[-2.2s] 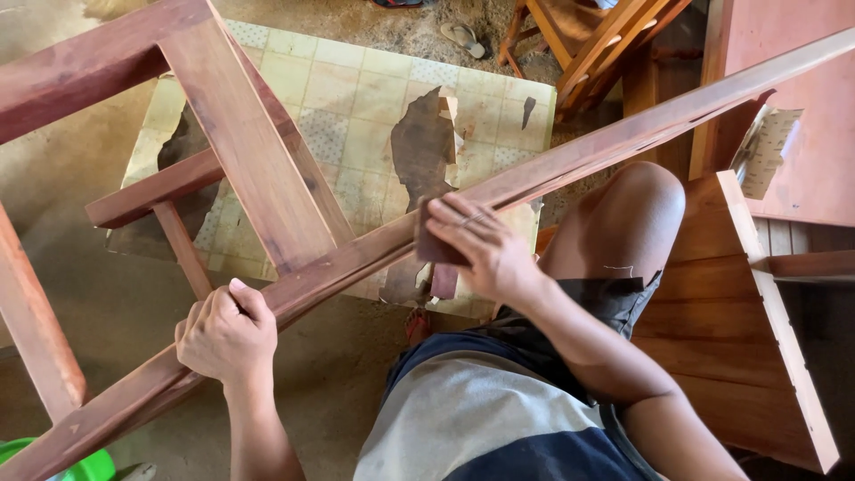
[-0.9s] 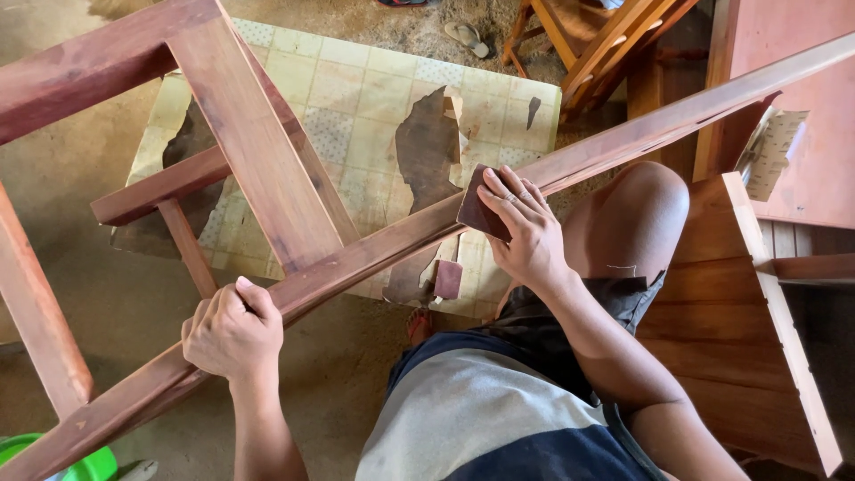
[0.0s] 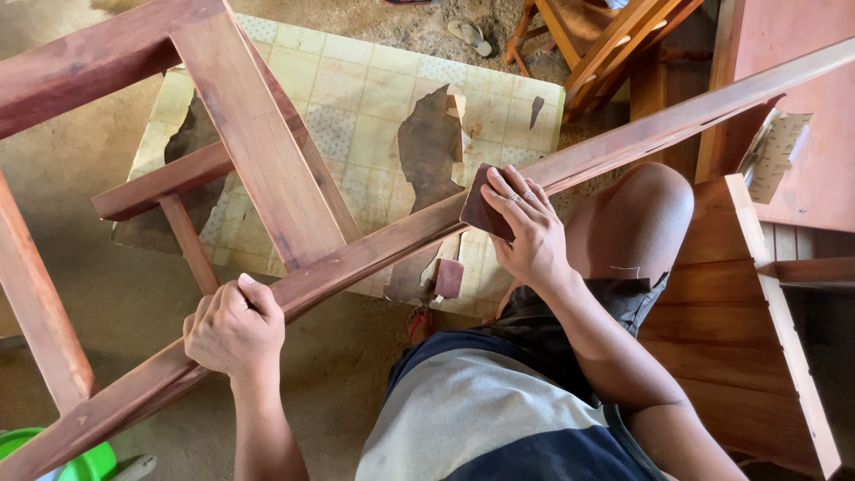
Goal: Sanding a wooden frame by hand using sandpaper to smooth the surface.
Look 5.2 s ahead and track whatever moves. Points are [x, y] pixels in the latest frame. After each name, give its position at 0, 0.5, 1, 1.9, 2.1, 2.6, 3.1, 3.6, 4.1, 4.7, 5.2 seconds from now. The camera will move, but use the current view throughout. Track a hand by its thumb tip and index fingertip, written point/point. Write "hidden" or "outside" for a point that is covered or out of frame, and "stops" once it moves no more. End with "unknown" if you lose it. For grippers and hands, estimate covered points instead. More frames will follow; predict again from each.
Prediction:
folded dark brown sandpaper: [486, 204] [501, 200] [451, 227] [421, 246] [555, 176] [556, 187] [536, 191] [563, 175] [555, 180] [420, 240] [404, 248]
left hand: [240, 283]/[252, 312] [240, 281]/[252, 311] [242, 278]/[255, 310] [245, 278]/[255, 307] [242, 278]/[255, 309] [242, 278]/[254, 308] [234, 277]/[250, 313] [236, 275]/[252, 312] [237, 271]/[250, 311] [246, 267]/[253, 309] [252, 266]/[253, 306]
right hand: [483, 219]/[484, 192] [506, 221]/[497, 190] [449, 244]/[439, 222] [444, 265]/[409, 238] [562, 185]/[553, 170] [560, 199]/[550, 180] [528, 207]/[534, 175] [557, 194]/[566, 165] [543, 196]/[553, 165] [415, 264]/[408, 234] [414, 258]/[388, 228]

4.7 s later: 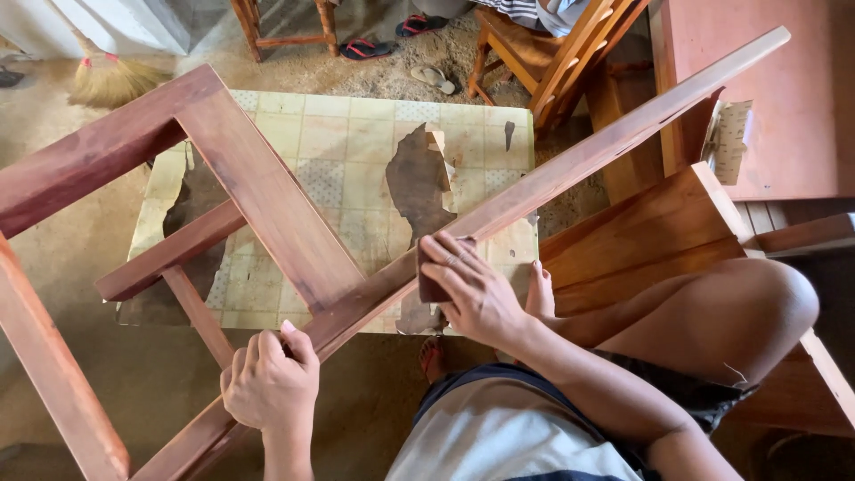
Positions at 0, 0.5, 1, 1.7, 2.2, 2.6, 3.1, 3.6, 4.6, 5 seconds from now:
reddish wooden chair frame: [346, 313] [346, 309] [346, 312] [349, 311] [348, 311] [350, 312] [394, 289] [420, 286] [405, 295] [381, 306]
folded dark brown sandpaper: [436, 271] [423, 281] [423, 281] [425, 284] [440, 283] [466, 237] [466, 248] [656, 125] [628, 139] [719, 98]
left hand: [274, 325]/[285, 366] [280, 323]/[285, 362] [282, 326]/[283, 362] [282, 328]/[281, 365] [280, 329]/[279, 365] [283, 331]/[284, 365] [386, 295]/[385, 294] [524, 232]/[477, 204] [532, 220]/[486, 209] [489, 249]/[439, 251]
right hand: [434, 295]/[424, 268] [432, 289]/[405, 265] [432, 306]/[404, 264] [431, 290]/[407, 268] [442, 291]/[420, 267] [480, 241]/[446, 226] [476, 274]/[451, 236] [664, 131]/[645, 120] [640, 161]/[617, 128] [701, 107]/[710, 82]

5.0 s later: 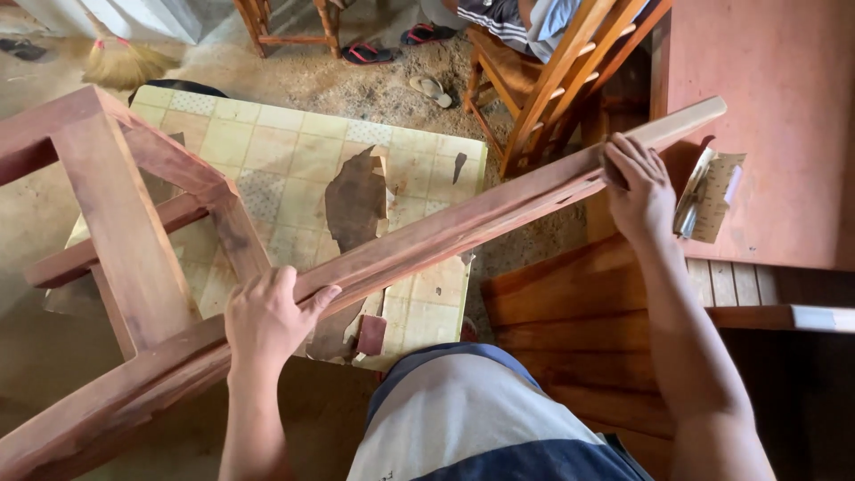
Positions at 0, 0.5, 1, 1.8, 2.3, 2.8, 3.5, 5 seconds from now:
reddish wooden chair frame: [194, 341] [200, 340] [205, 335] [216, 328] [206, 331] [205, 329] [205, 333] [226, 322]
folded dark brown sandpaper: [616, 163] [490, 208] [450, 223] [700, 125] [704, 117] [673, 129] [710, 117] [623, 160]
left hand: [338, 293]/[292, 287] [375, 282]/[332, 274] [413, 268]/[378, 247] [419, 256]/[376, 250] [420, 255]/[376, 250] [415, 259]/[383, 245] [413, 263]/[382, 248] [415, 265]/[377, 250]
right hand: [599, 170]/[606, 145] [496, 219]/[470, 201] [428, 259]/[432, 213] [698, 131]/[683, 120] [699, 118]/[689, 111] [666, 126]/[666, 108] [705, 118]/[705, 105] [613, 165]/[609, 154]

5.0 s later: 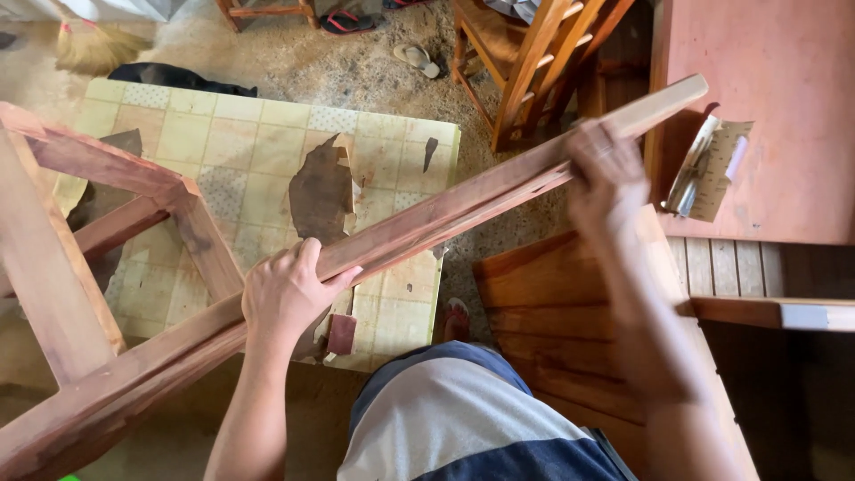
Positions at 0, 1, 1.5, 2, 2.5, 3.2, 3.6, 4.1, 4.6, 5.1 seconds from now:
reddish wooden chair frame: [134, 363] [113, 372] [136, 360] [127, 366] [134, 366] stops
folded dark brown sandpaper: [584, 155] [545, 174] [352, 272] [165, 366] [401, 249] [669, 129] [520, 199] [246, 324] [472, 221] [504, 199]
left hand: [355, 280]/[312, 266] [358, 269]/[310, 261] [115, 323]/[89, 313] [75, 327]/[48, 316] [72, 332]/[47, 323] [76, 336]/[53, 332] [79, 332]/[52, 331] [73, 331]/[48, 331] stops
right hand: [573, 160]/[567, 149] [534, 168]/[530, 154] [351, 269]/[327, 256] [167, 376]/[136, 364] [390, 252]/[378, 238] [669, 131]/[660, 113] [526, 205]/[503, 183] [249, 336]/[213, 331] [472, 222]/[450, 210] [509, 199]/[494, 185]

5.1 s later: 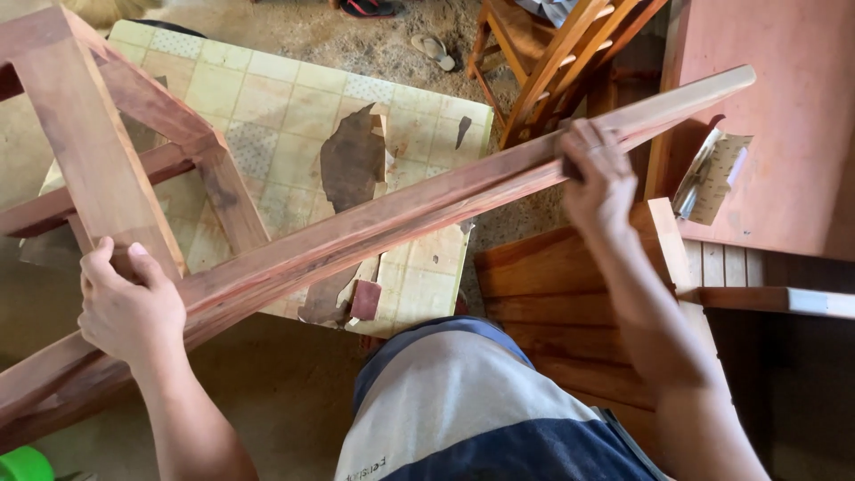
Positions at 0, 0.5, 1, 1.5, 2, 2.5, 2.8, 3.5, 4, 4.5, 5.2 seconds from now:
reddish wooden chair frame: [192, 290] [193, 288] [194, 289] [193, 287] [183, 294] [211, 280] [215, 278] [248, 265] [179, 303] [184, 294] [176, 291]
folded dark brown sandpaper: [572, 152] [298, 257] [509, 172] [294, 245] [684, 108] [607, 141] [700, 89] [540, 148] [316, 231] [244, 262] [221, 262]
left hand: [129, 250]/[108, 248] [130, 250]/[107, 245] [128, 247]/[107, 246] [128, 250]/[113, 242] [112, 261]/[107, 257] [401, 221]/[374, 187] [503, 187]/[488, 140] [263, 269]/[230, 250] [116, 233]/[123, 271] [143, 241]/[124, 262] [142, 245]/[126, 264]
right hand: [575, 154]/[566, 137] [312, 255]/[275, 252] [509, 177]/[494, 156] [300, 255]/[269, 240] [693, 101]/[669, 98] [609, 155]/[598, 130] [718, 106]/[681, 81] [527, 154]/[523, 132] [322, 240]/[296, 228] [230, 313]/[222, 245] [204, 297]/[206, 252]

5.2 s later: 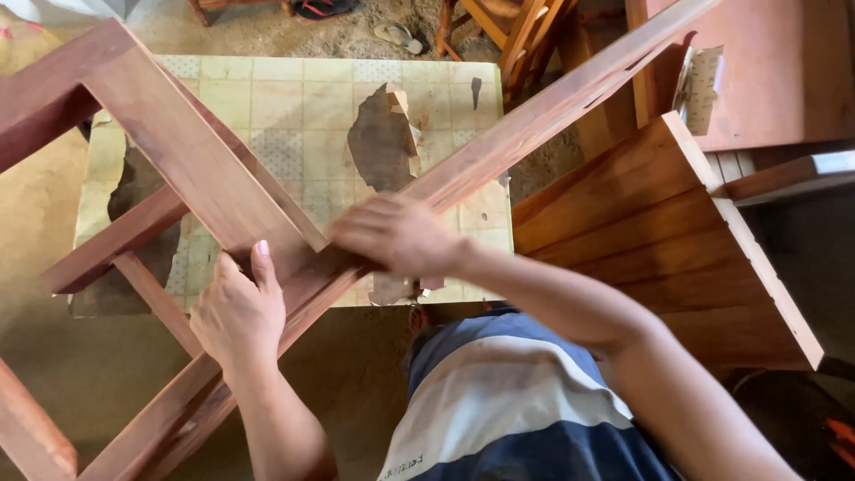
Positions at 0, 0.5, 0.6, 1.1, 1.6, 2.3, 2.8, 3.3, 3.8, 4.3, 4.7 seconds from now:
reddish wooden chair frame: [297, 289] [296, 289] [294, 293] [268, 312] [262, 317] [285, 307] [286, 301] [277, 308] [281, 305] [282, 300] [289, 302]
folded dark brown sandpaper: [353, 240] [346, 247] [340, 255] [548, 110] [704, 3] [450, 177] [349, 252] [648, 46] [509, 138] [365, 241] [632, 52]
left hand: [261, 249]/[243, 274] [252, 246]/[239, 276] [244, 245]/[235, 280] [210, 267]/[212, 305] [195, 281]/[212, 325] [223, 268]/[229, 305] [224, 263]/[241, 303] [215, 273]/[228, 317] [216, 269]/[229, 307] [218, 267]/[228, 307] [212, 284]/[222, 291]
right hand: [348, 276]/[334, 236] [342, 310]/[326, 242] [348, 266]/[317, 240] [532, 154]/[528, 94] [659, 45]/outside [460, 225]/[427, 166] [362, 286]/[328, 252] [617, 84]/[630, 26] [488, 199]/[481, 129] [383, 279]/[345, 235] [607, 94]/[605, 38]

